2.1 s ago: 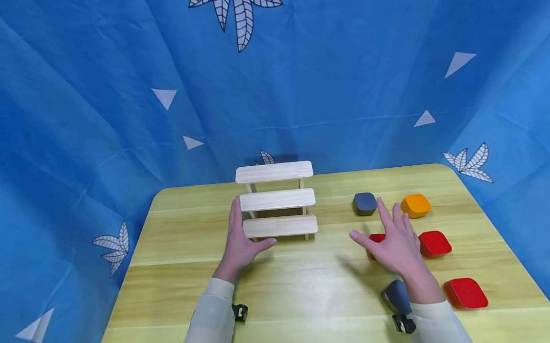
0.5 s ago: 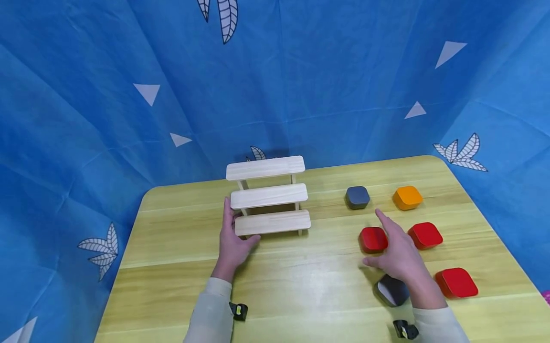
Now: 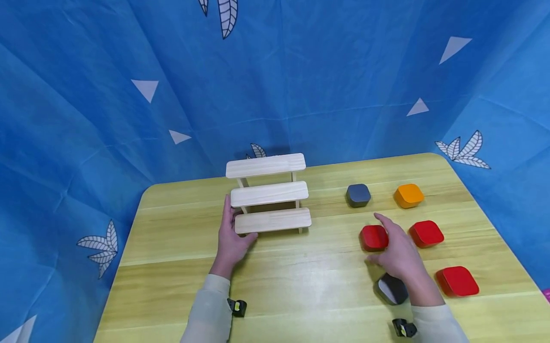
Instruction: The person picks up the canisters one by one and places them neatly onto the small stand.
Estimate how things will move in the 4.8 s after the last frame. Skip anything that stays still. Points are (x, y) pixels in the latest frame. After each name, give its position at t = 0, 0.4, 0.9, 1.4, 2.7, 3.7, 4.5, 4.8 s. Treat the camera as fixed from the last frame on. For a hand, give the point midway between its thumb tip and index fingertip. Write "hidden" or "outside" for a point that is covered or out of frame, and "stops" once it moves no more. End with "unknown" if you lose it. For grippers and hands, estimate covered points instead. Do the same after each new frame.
red square canister: (374, 238) (374, 238) (374, 237) (374, 237) (364, 229) (351, 226) (338, 223) (331, 223)
right hand: (370, 235) (371, 236) (371, 237) (371, 237) (362, 227) (351, 224) (339, 221) (332, 222)

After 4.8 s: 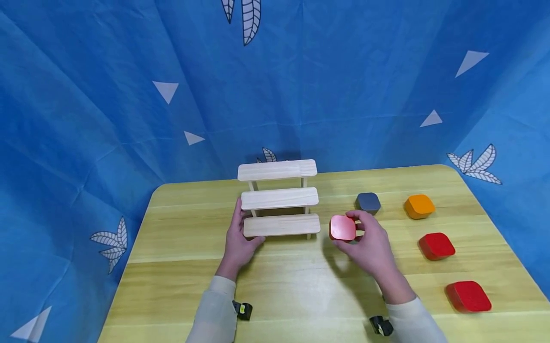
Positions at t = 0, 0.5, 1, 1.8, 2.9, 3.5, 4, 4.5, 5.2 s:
red square canister: (342, 229) (335, 229) (324, 226) (311, 227) (293, 224) (282, 224) (273, 225) (268, 224) (262, 224)
right hand: (342, 229) (333, 228) (323, 228) (310, 228) (291, 226) (280, 226) (273, 225) (268, 224) (263, 224)

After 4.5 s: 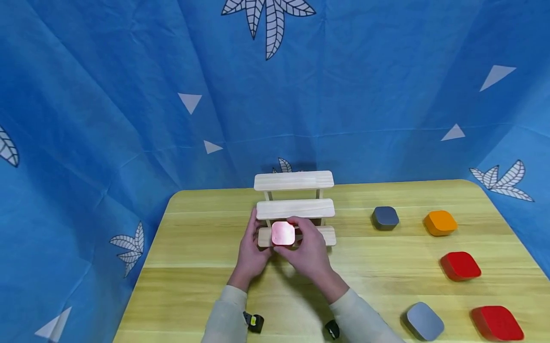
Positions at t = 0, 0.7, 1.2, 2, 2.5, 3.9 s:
right hand: (283, 234) (277, 234) (275, 234) (275, 233) (276, 233) (292, 242)

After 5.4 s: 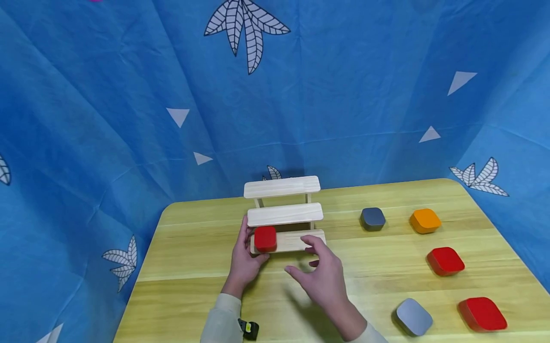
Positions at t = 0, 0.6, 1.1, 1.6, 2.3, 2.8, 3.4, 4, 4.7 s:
right hand: (295, 252) (302, 253) (310, 252) (318, 253) (328, 261) (334, 265) (343, 269) (354, 273) (372, 278)

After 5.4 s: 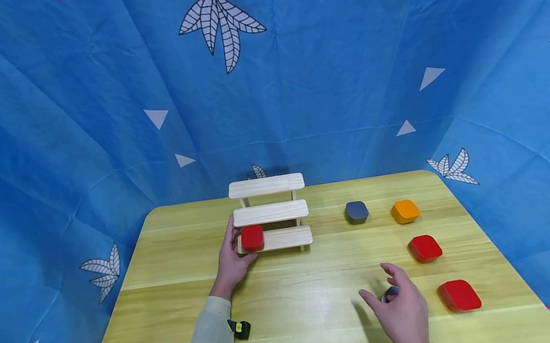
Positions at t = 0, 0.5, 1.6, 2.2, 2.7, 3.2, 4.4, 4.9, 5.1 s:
gray square canister: (391, 297) (391, 297) (391, 297) (391, 297) (399, 299) (396, 295) (382, 279) (371, 267) (368, 264)
right hand: (371, 275) (379, 280) (394, 295) (397, 301) (400, 305) (399, 299) (386, 282) (377, 271) (373, 269)

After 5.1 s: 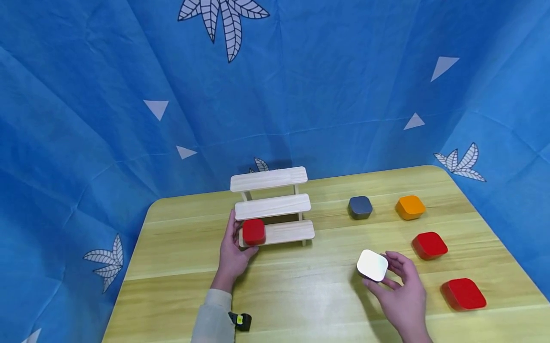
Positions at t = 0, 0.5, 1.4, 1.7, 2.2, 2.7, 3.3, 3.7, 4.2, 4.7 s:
gray square canister: (372, 266) (363, 261) (345, 250) (339, 246) (329, 238) (321, 233) (313, 228) (309, 226) (304, 225) (299, 225)
right hand: (376, 266) (367, 261) (349, 248) (343, 245) (334, 239) (327, 232) (319, 228) (316, 225) (311, 223) (306, 223)

